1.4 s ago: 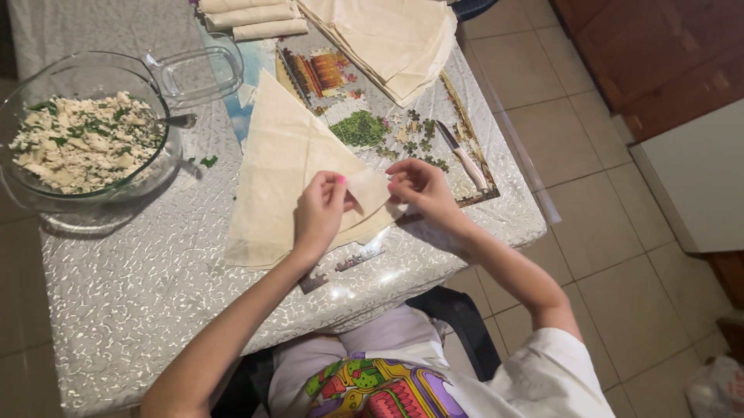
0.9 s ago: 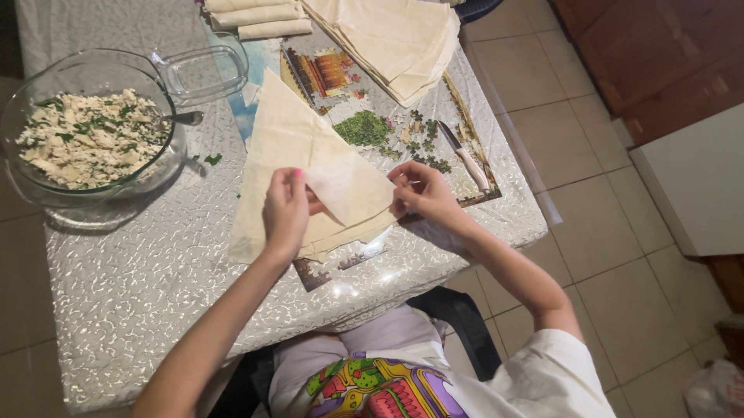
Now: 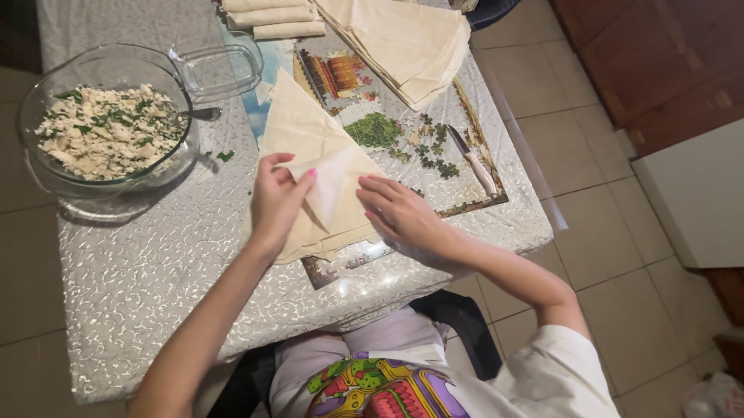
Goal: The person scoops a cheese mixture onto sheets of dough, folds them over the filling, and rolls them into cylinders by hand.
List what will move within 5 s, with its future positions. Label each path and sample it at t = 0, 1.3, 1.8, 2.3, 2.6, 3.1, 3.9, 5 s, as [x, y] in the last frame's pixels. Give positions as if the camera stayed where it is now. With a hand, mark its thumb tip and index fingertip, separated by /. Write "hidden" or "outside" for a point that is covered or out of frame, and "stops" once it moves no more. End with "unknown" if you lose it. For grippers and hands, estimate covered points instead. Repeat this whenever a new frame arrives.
triangular dough sheet: [314, 163] [308, 166] [307, 166] [293, 172] [292, 170] [296, 177] [292, 172] [301, 87]
left hand: [314, 174]/[293, 157] [266, 190]/[233, 168] [272, 177]/[258, 162] [296, 273]/[278, 247] [282, 250]/[283, 227] [268, 241]/[290, 214] [268, 263]/[273, 238] [284, 253]/[282, 232]
right hand: [367, 214]/[360, 193] [343, 213]/[325, 195] [303, 220]/[275, 219] [289, 214]/[290, 209] [289, 200]/[287, 195] [290, 179]/[290, 184] [291, 159]/[294, 161] [315, 13]/[315, 18]

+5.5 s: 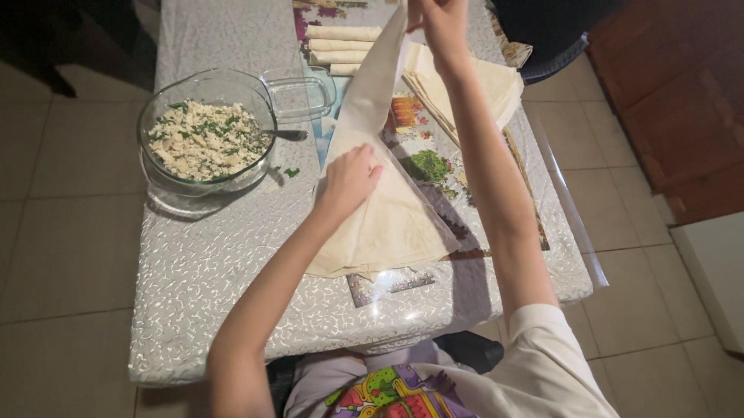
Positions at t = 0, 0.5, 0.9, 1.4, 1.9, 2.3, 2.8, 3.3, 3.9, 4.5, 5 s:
triangular dough sheet: [372, 79] [377, 83] [383, 87] [390, 94] [366, 160] [368, 170] [374, 196] [376, 214] [341, 211] stops
metal fork: [277, 134] [277, 134] [277, 134] [277, 134] [277, 134] [277, 134] [277, 134] [277, 134] [233, 112] [269, 108] [221, 156]
left hand: [380, 170]/[372, 154] [373, 145]/[362, 151] [379, 132]/[392, 138] [345, 83]/[386, 76] [345, 174]/[336, 155] [340, 180]/[331, 150] [331, 213]/[315, 182] [319, 196]/[310, 176] [291, 186]/[303, 186] [285, 193]/[267, 184] [193, 199]/[195, 195]

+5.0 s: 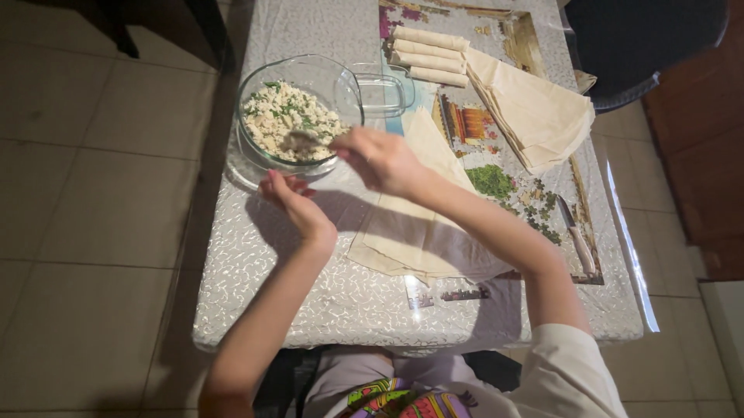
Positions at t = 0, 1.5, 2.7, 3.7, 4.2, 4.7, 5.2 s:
metal fork: [323, 143] [355, 103] [352, 97] [308, 64] [320, 85] [289, 102] [307, 68]
right hand: [343, 148]/[339, 142] [380, 73]/[371, 90] [378, 75]/[365, 90] [310, 28]/[300, 47] [322, 49]/[319, 73] [302, 76]/[297, 94] [323, 45]/[321, 59]

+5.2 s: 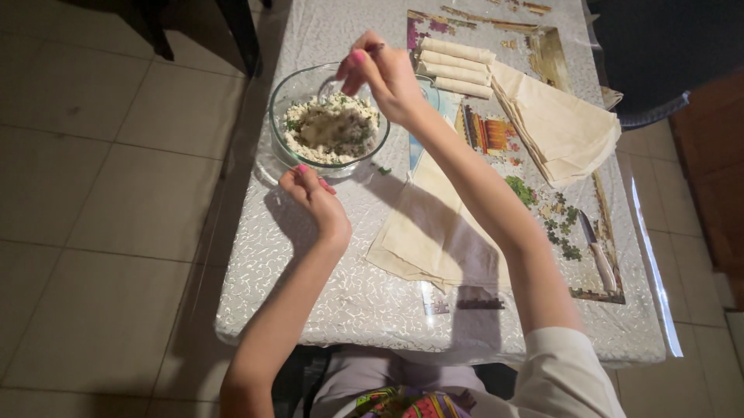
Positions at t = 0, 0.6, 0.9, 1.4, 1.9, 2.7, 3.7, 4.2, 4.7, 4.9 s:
metal fork: [339, 73] [354, 72] [372, 76] [384, 85] [474, 206] [495, 237] [496, 238] [518, 229] [422, 118] [377, 111]
left hand: [303, 168]/[305, 170] [302, 168]/[305, 171] [304, 169]/[307, 168] [317, 178]/[325, 181] [386, 198]/[380, 191] [444, 248]/[438, 221] [463, 238]/[445, 218] [446, 250]/[443, 225] [439, 248]/[442, 218] [436, 249]/[436, 214]
right hand: [357, 52]/[353, 65] [361, 33]/[353, 65] [399, 32]/[383, 55] [433, 45]/[415, 62] [529, 178]/[505, 189] [546, 238]/[514, 236] [553, 251]/[519, 245] [580, 236]/[545, 231] [477, 114]/[444, 113] [417, 101]/[393, 100]

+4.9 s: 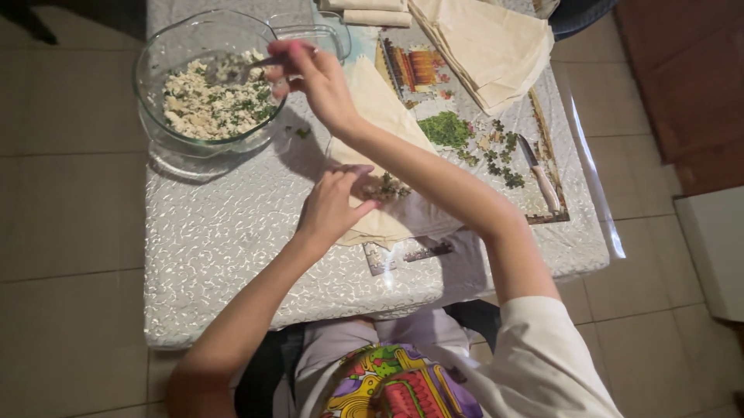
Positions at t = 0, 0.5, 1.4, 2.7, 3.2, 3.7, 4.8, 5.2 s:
metal fork: [263, 63] [290, 74] [269, 101] stops
left hand: [374, 205]/[368, 168] [375, 207]/[365, 171] [384, 207]/[376, 163] [371, 203]/[372, 175] [386, 204]/[389, 173] [370, 199]/[371, 175] [465, 215]/[465, 196] [464, 210]/[473, 193]
right hand: [305, 42]/[280, 45] [315, 56]/[311, 55] [402, 188]/[387, 157] [394, 194]/[390, 182] [400, 195]/[396, 179] [407, 191]/[401, 179] [481, 179]/[478, 170] [486, 196]/[479, 187]

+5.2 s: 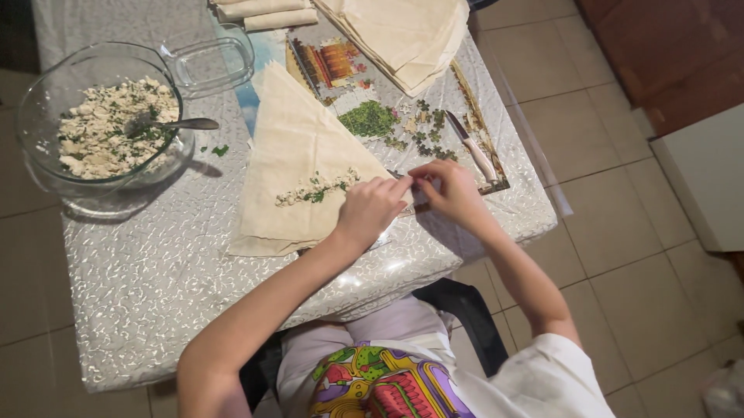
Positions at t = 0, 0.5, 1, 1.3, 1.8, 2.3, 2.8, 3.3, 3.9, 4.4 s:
left hand: [400, 199]/[405, 180] [373, 188]/[356, 165] [269, 235]/[267, 221] [243, 248]/[243, 223] [251, 240]/[259, 223] [263, 225]/[258, 218] [294, 228]/[293, 220] [280, 249]/[295, 222] [281, 235]/[285, 226] [274, 191]/[273, 182]
right hand: [420, 181]/[413, 173] [393, 209]/[397, 185] [363, 217]/[350, 195] [351, 226]/[336, 207] [347, 224]/[336, 208] [349, 225]/[334, 204] [361, 229]/[337, 204] [381, 222]/[346, 201] [368, 217]/[347, 205] [355, 169]/[349, 165]

